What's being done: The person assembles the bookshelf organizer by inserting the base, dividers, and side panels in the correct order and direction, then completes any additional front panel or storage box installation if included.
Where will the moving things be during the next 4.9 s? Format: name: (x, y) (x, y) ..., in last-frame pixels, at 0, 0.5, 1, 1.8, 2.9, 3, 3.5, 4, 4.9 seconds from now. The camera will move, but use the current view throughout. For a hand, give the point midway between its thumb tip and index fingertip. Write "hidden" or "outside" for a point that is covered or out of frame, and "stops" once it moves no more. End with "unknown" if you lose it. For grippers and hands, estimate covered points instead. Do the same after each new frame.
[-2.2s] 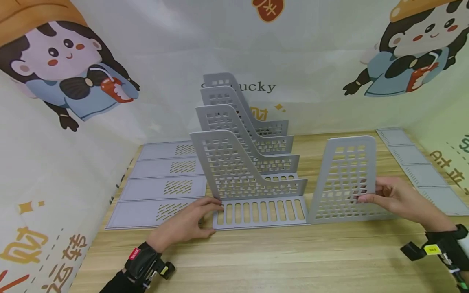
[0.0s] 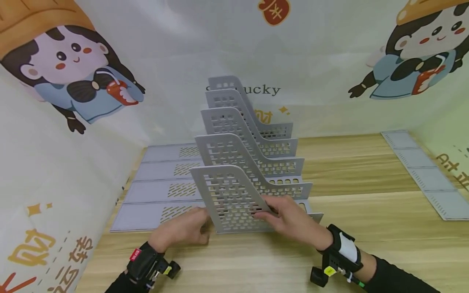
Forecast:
gray perforated divider panel: (238, 205) (236, 204) (239, 206) (237, 201) (281, 213) (293, 216) (325, 215) (318, 217) (359, 214)
gray file rack with slotted base and dividers: (254, 160) (254, 160) (254, 160) (252, 160) (295, 153) (302, 153) (307, 152) (301, 153) (337, 148)
wide flat gray four-section panel: (166, 185) (166, 185) (166, 185) (166, 185) (166, 185) (166, 185) (166, 185) (166, 185) (209, 178)
left hand: (215, 218) (223, 216) (215, 195) (205, 163) (193, 191) (201, 200) (219, 224) (205, 201) (237, 195)

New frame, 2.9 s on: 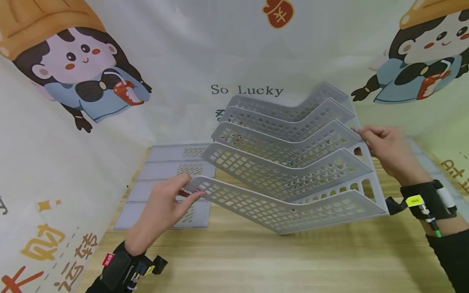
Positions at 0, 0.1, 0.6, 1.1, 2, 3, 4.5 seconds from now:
gray perforated divider panel: (282, 215) (294, 217) (327, 218) (319, 219) (361, 218) (348, 218) (343, 218)
gray file rack with slotted base and dividers: (297, 155) (304, 155) (309, 154) (303, 155) (339, 151) (327, 154) (324, 154)
wide flat gray four-section panel: (167, 177) (167, 177) (167, 177) (167, 177) (212, 178) (218, 180) (223, 182)
left hand: (196, 191) (203, 200) (220, 224) (207, 201) (239, 196) (235, 197) (236, 143)
right hand: (336, 134) (340, 128) (329, 116) (321, 116) (359, 113) (346, 113) (357, 127)

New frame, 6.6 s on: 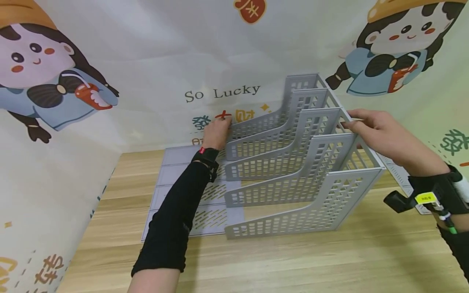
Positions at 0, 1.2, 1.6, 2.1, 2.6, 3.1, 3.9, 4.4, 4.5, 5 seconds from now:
left hand: (225, 128) (226, 129) (228, 130) (228, 129) (228, 129) (228, 130) (228, 130) (231, 148) stops

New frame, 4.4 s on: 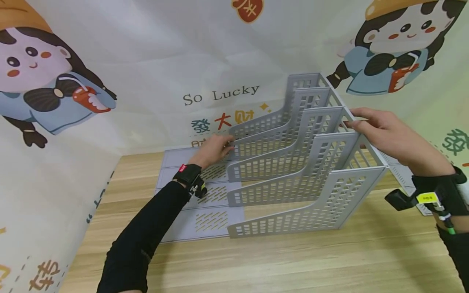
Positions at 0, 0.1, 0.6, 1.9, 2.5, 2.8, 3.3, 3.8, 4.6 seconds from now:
left hand: (231, 148) (230, 148) (229, 149) (233, 169) (227, 147) (227, 151) (224, 146) (223, 133) (230, 192)

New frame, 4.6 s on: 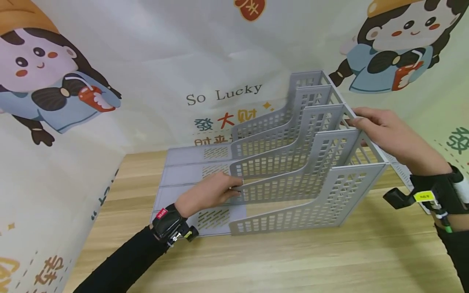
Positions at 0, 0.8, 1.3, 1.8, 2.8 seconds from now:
left hand: (232, 190) (233, 190) (230, 192) (237, 201) (237, 217)

